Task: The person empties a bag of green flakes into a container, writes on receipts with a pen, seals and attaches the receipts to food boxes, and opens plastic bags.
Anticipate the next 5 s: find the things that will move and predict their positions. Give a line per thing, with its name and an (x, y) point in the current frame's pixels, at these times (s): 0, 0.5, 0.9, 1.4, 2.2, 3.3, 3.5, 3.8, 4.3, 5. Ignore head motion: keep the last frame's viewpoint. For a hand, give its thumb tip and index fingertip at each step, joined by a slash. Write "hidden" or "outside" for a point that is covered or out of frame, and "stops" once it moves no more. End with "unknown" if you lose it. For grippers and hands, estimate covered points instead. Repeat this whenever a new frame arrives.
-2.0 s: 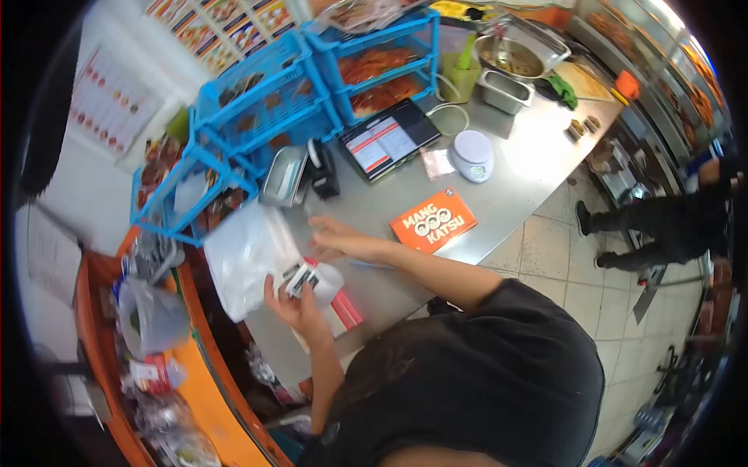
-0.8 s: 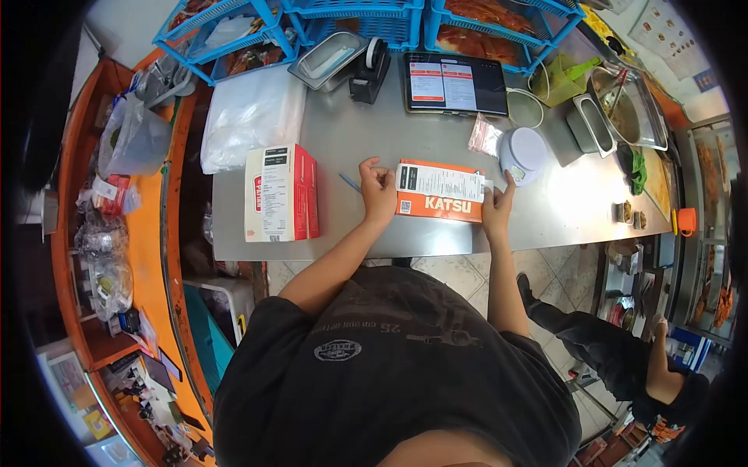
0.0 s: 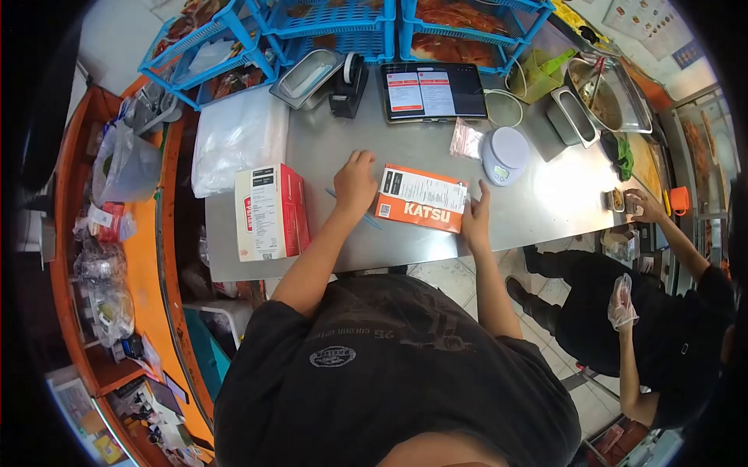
orange Mang Katsu food box: (422, 200) (423, 200) (396, 213) (394, 190) (389, 192) (314, 203) stops
white printed receipt: (424, 190) (421, 187) (398, 193) (398, 177) (396, 176) (329, 198) stops
clear plastic carrier bag: hidden hidden hidden hidden hidden hidden (213, 161) (233, 164) (235, 160) (127, 228)
left hand: (381, 174)/(376, 163) (426, 227)/(467, 195) (381, 238)/(443, 196) (395, 216)/(450, 205) (347, 207)/(350, 205) (249, 190)/(246, 169) (216, 176)/(215, 157) (216, 191)/(218, 171) (215, 191)/(213, 176) (156, 219)/(150, 184)
right hand: (466, 202)/(482, 182) (475, 204)/(487, 191) (461, 219)/(471, 165) (457, 213)/(465, 202) (399, 208)/(431, 163) (350, 184)/(374, 162) (215, 153)/(215, 132) (236, 153)/(247, 149) (239, 147)/(247, 142) (74, 202)/(89, 211)

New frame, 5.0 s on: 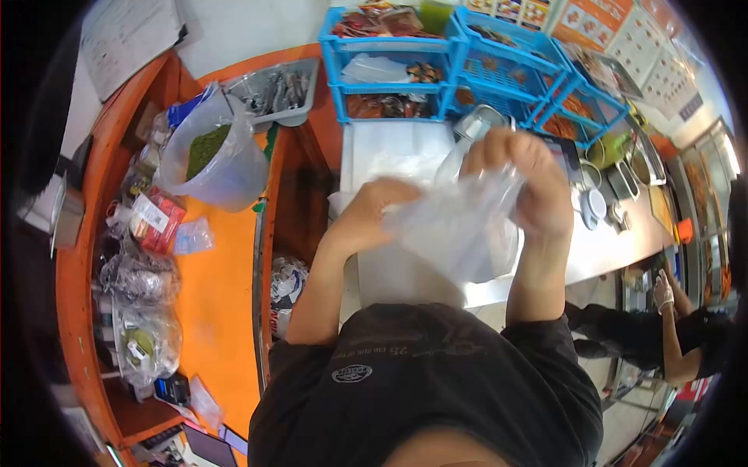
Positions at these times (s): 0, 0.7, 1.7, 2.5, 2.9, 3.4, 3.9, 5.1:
clear plastic carrier bag: (456, 222) (448, 190) (458, 271) (440, 209) (433, 270) (423, 236) (409, 255) (418, 240)
left hand: (417, 226)/(418, 180) (428, 210)/(421, 190) (453, 280)/(447, 278) (317, 203)/(308, 206) (302, 226)/(338, 245) (408, 229)/(405, 223) (403, 266)/(403, 244) (382, 73)/(376, 74)
right hand: (524, 143)/(495, 172) (483, 252)/(467, 205) (444, 260)/(439, 259) (529, 206)/(530, 202) (532, 227)/(510, 254) (446, 207)/(451, 202) (444, 285)/(442, 246) (434, 192)/(427, 172)

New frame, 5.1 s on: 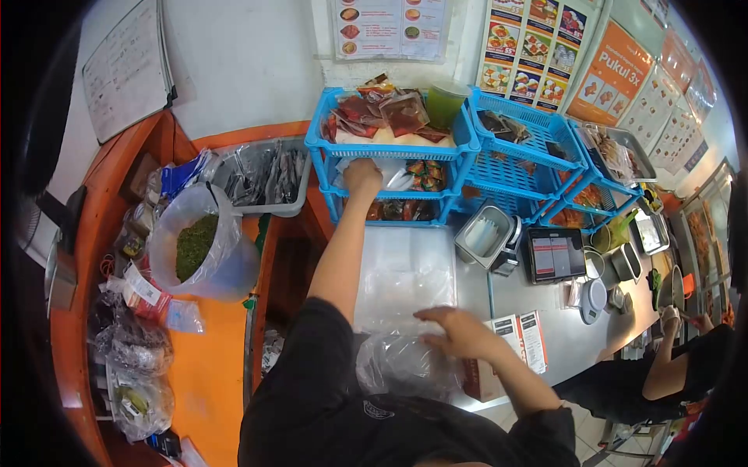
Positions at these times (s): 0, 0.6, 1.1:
pack of white plastic spoons: (383, 174) (362, 172) (370, 178)
left hand: (381, 172)/(374, 171) (358, 179)/(357, 180) (346, 188)/(349, 187)
right hand: (424, 339)/(419, 314) (382, 201)/(373, 187) (405, 200)/(413, 175)

